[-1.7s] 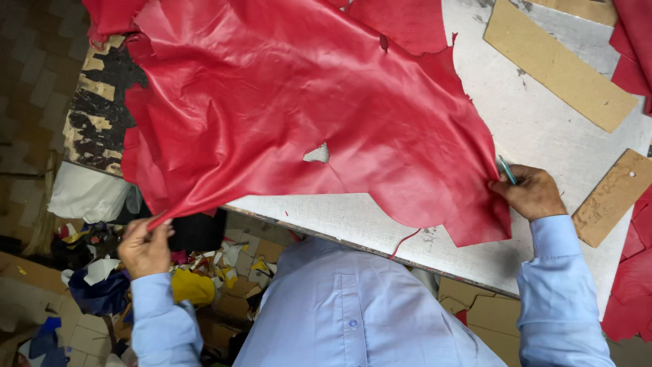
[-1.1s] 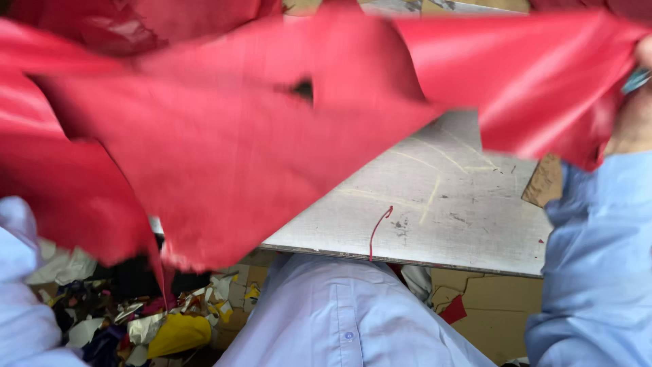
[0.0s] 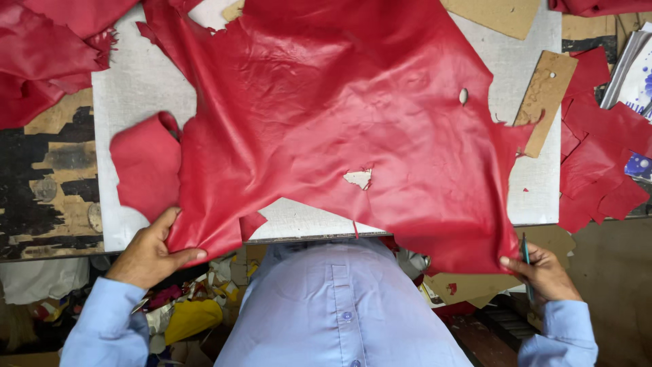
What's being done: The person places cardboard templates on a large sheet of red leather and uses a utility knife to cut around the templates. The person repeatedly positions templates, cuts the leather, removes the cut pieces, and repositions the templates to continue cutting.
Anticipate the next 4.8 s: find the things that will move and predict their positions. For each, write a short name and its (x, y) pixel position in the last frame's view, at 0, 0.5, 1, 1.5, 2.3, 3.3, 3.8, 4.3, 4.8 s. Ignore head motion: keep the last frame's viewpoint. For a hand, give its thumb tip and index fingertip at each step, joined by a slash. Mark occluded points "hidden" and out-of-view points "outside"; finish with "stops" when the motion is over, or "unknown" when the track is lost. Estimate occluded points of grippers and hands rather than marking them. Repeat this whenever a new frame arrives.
large red leather hide: (341, 117) (328, 140) (329, 139) (326, 133) (318, 122) (355, 130) (317, 125) stops
teal utility knife: (527, 263) (526, 253) (542, 90) (545, 75) stops
left hand: (205, 254)/(187, 214) (171, 234)/(157, 210) (204, 129)/(178, 113) (198, 77)/(181, 66) (159, 74)/(135, 69) (262, 74)/(231, 47) (284, 13)/outside outside outside
right hand: (504, 260)/(504, 252) (512, 265)/(510, 261) (490, 61)/(492, 47) (439, 103)/(441, 76) (485, 52)/(497, 31) (270, 195)/(285, 134) (381, 173)/(416, 123) (340, 47)/outside outside

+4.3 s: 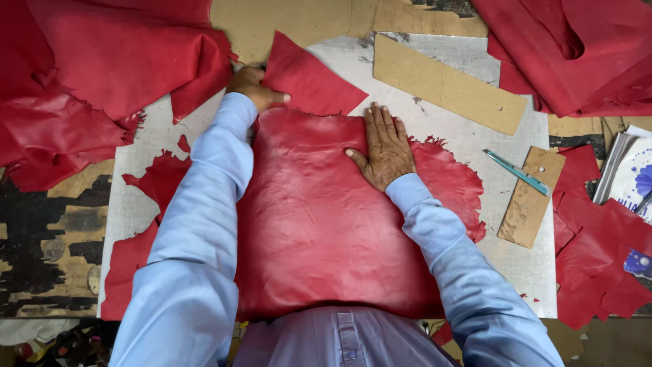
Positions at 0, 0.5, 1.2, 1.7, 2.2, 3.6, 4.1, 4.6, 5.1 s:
large cardboard template marked BETIT XL: hidden hidden outside outside (530, 171) (544, 216) (492, 228) (391, 230) (382, 234)
large plain cardboard template: (290, 18) (290, 18) outside outside hidden hidden hidden hidden hidden
small cut red leather panel: (308, 82) (381, 77) (524, 38) (524, 38) hidden hidden hidden hidden hidden
small rounded cardboard template: hidden (414, 124) (456, 53) (456, 53) hidden hidden hidden hidden hidden
left hand: (287, 94)/(266, 72) (346, 73)/(343, 55) outside outside (316, 160)/(317, 127) (349, 307)/(363, 280) (347, 307)/(361, 279) (310, 271)/(330, 271) (316, 271)/(331, 264)
right hand: (345, 154)/(369, 111) (402, 114)/(408, 94) outside outside (600, 252)/(602, 242) (573, 341)/(560, 322) (558, 287)/(553, 264) (429, 315)/(425, 302) (421, 316)/(424, 300)

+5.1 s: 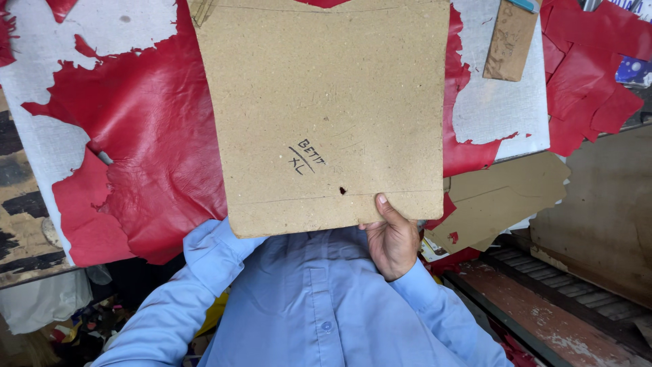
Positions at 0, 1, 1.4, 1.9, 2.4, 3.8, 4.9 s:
large cardboard template marked BETIT XL: (328, 114) (285, 67) (313, 96) (331, 105) (334, 105) (329, 132) (339, 103)
left hand: (270, 176)/(287, 163) (314, 208)/(323, 173) (310, 204)/(315, 183) (307, 208)/(308, 183) (318, 202)/(319, 188) (339, 241)/(317, 199) (337, 249)/(320, 206)
right hand: (386, 195)/(389, 176) (377, 109)/(366, 93) (366, 164)/(354, 160) (385, 192)/(372, 186) (381, 196)/(370, 188) (379, 195)/(369, 186) (381, 196)/(379, 180)

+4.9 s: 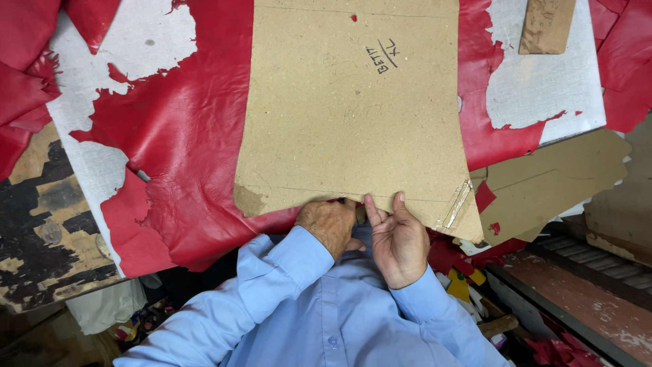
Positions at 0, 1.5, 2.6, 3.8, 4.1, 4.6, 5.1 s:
large red leather hide: (204, 143) (204, 143) (400, 49) (358, 113) (359, 99) (343, 81) (422, 149)
large cardboard template marked BETIT XL: (354, 102) outside stops
left hand: (361, 252)/(341, 208) (145, 274)/(93, 313) unknown
right hand: (404, 195)/(401, 179) (358, 72)/(355, 63) (535, 109)/(537, 98) (493, 158)/(501, 150) outside outside outside/(644, 52)

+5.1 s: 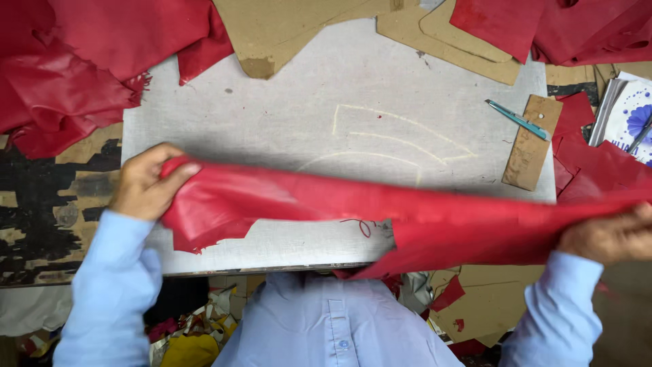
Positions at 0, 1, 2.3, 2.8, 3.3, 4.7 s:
large red leather hide: (438, 226) (409, 198) (392, 193) stops
long rectangular cardboard template: (443, 50) (443, 50) (443, 50) (356, 83) (257, 122) (296, 184)
left hand: (195, 172)/(191, 164) (223, 215)/(195, 164) (272, 228)/(242, 187) (249, 197)/(198, 167) (242, 201)/(197, 176) (234, 221)/(225, 211)
right hand: (643, 211)/(629, 209) (264, 259)/(269, 181) unknown

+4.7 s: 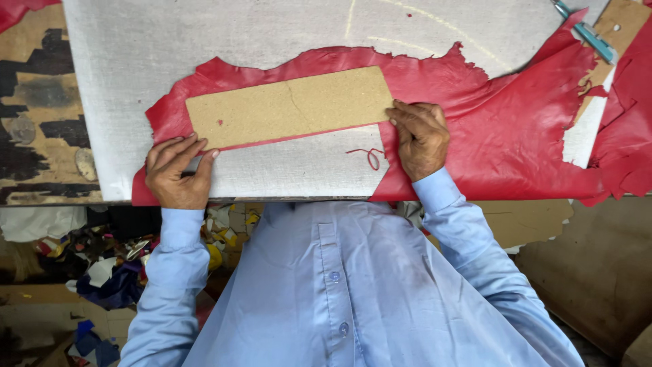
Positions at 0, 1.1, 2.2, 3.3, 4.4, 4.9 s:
teal utility knife: (586, 33) (438, 5) (114, 51) (363, 73) (344, 141) (208, 155)
long rectangular cardboard template: (290, 108) (220, 127) (208, 132) (239, 104) (279, 121) (265, 127)
left hand: (215, 154)/(202, 141) (255, 154)/(273, 122) (266, 162)/(273, 136) (329, 103)/(344, 70) (212, 135)/(235, 101) (210, 138)/(238, 111)
right hand: (391, 118)/(389, 108) outside (155, 53)/(138, 52) (368, 87)/(369, 65) (364, 140)/(347, 131) (235, 162)/(214, 154)

